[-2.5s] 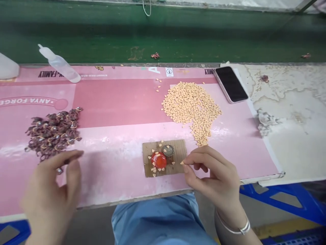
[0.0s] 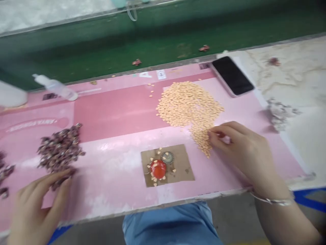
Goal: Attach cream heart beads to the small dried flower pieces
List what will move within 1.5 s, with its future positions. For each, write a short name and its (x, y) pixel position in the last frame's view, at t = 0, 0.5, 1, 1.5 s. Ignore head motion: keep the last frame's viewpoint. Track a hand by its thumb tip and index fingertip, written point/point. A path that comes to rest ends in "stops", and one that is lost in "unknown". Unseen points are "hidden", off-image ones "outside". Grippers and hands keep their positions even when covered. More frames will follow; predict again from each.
dark purple dried flower piece: hidden hidden (105, 180) (138, 189)
cream heart bead: hidden (212, 137) (165, 171) (163, 175)
right hand: (213, 131)/(211, 137) (214, 140)/(213, 142) (173, 170)/(166, 171) (172, 177)/(162, 177)

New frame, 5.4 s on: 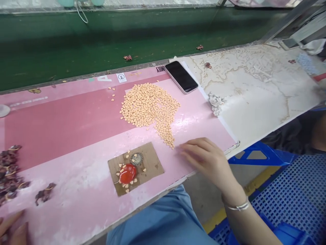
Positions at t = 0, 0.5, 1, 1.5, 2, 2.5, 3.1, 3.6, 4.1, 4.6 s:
dark purple dried flower piece: hidden hidden hidden outside (99, 239) (70, 224) (74, 229) (89, 225) (92, 223) (103, 189)
cream heart bead: hidden hidden hidden (110, 229) (117, 223) (132, 176) (131, 176) (130, 183) (114, 215) (123, 185)
right hand: (188, 148)/(183, 147) (174, 145)/(170, 148) (156, 166)/(151, 172) (110, 225)/(102, 234) (118, 215)/(112, 229) (139, 170)/(130, 184) (138, 170)/(131, 180) (137, 177)/(129, 190) (119, 208)/(113, 216) (124, 205)/(125, 180)

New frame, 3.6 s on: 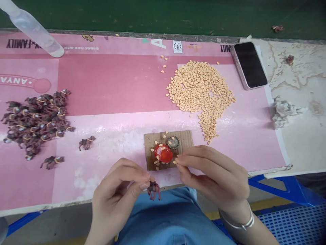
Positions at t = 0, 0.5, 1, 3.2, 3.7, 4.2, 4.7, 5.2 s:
dark purple dried flower piece: (154, 190) (158, 190) (189, 162) (228, 17) stops
dark purple dried flower piece: (87, 143) (87, 143) (87, 143) hidden hidden (152, 174) (151, 175) (134, 166)
cream heart bead: (174, 162) (159, 186) (169, 161) hidden hidden hidden hidden hidden
cream heart bead: hidden hidden hidden hidden hidden (191, 176) (168, 185) (173, 155)
left hand: (144, 177)/(147, 182) (147, 177)/(150, 182) (147, 153)/(154, 157) unknown
right hand: (181, 158)/(174, 168) (165, 182)/(156, 187) (177, 182)/(174, 157) (214, 135)/(207, 141) (214, 140)/(206, 141) (198, 167)/(192, 176) (172, 177)/(169, 188) (180, 153)/(173, 161)

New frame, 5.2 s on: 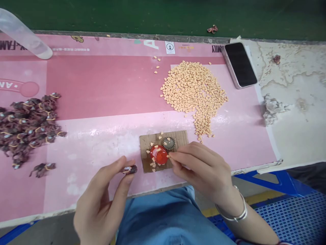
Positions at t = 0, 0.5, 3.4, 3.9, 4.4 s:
dark purple dried flower piece: (129, 169) (138, 180) (252, 23) stops
dark purple dried flower piece: hidden hidden hidden (117, 175) (151, 185)
cream heart bead: hidden hidden (167, 156) (167, 158) (159, 187)
left hand: (125, 175)/(123, 159) (134, 180)/(129, 172) unknown
right hand: (175, 154)/(168, 162) (174, 155)/(170, 169) (176, 152)/(171, 162) (175, 155)/(171, 165) (167, 178)/(158, 188)

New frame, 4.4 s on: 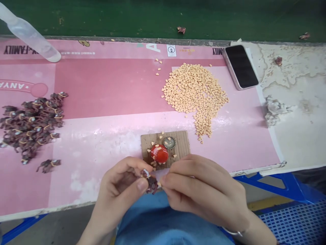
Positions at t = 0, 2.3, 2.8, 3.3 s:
dark purple dried flower piece: (151, 181) (146, 19) stops
dark purple dried flower piece: (48, 165) hidden (78, 170) (124, 178)
cream heart bead: hidden (176, 157) (168, 154) (167, 156)
right hand: (166, 175)/(157, 185) (184, 151)/(183, 161) (172, 150)/(170, 162) (172, 152)/(170, 164)

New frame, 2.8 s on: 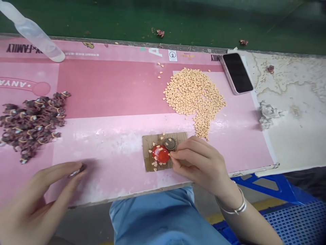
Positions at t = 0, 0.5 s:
dark purple dried flower piece: (77, 171) (126, 178)
left hand: (80, 174)/(80, 169) (124, 176)/(126, 171)

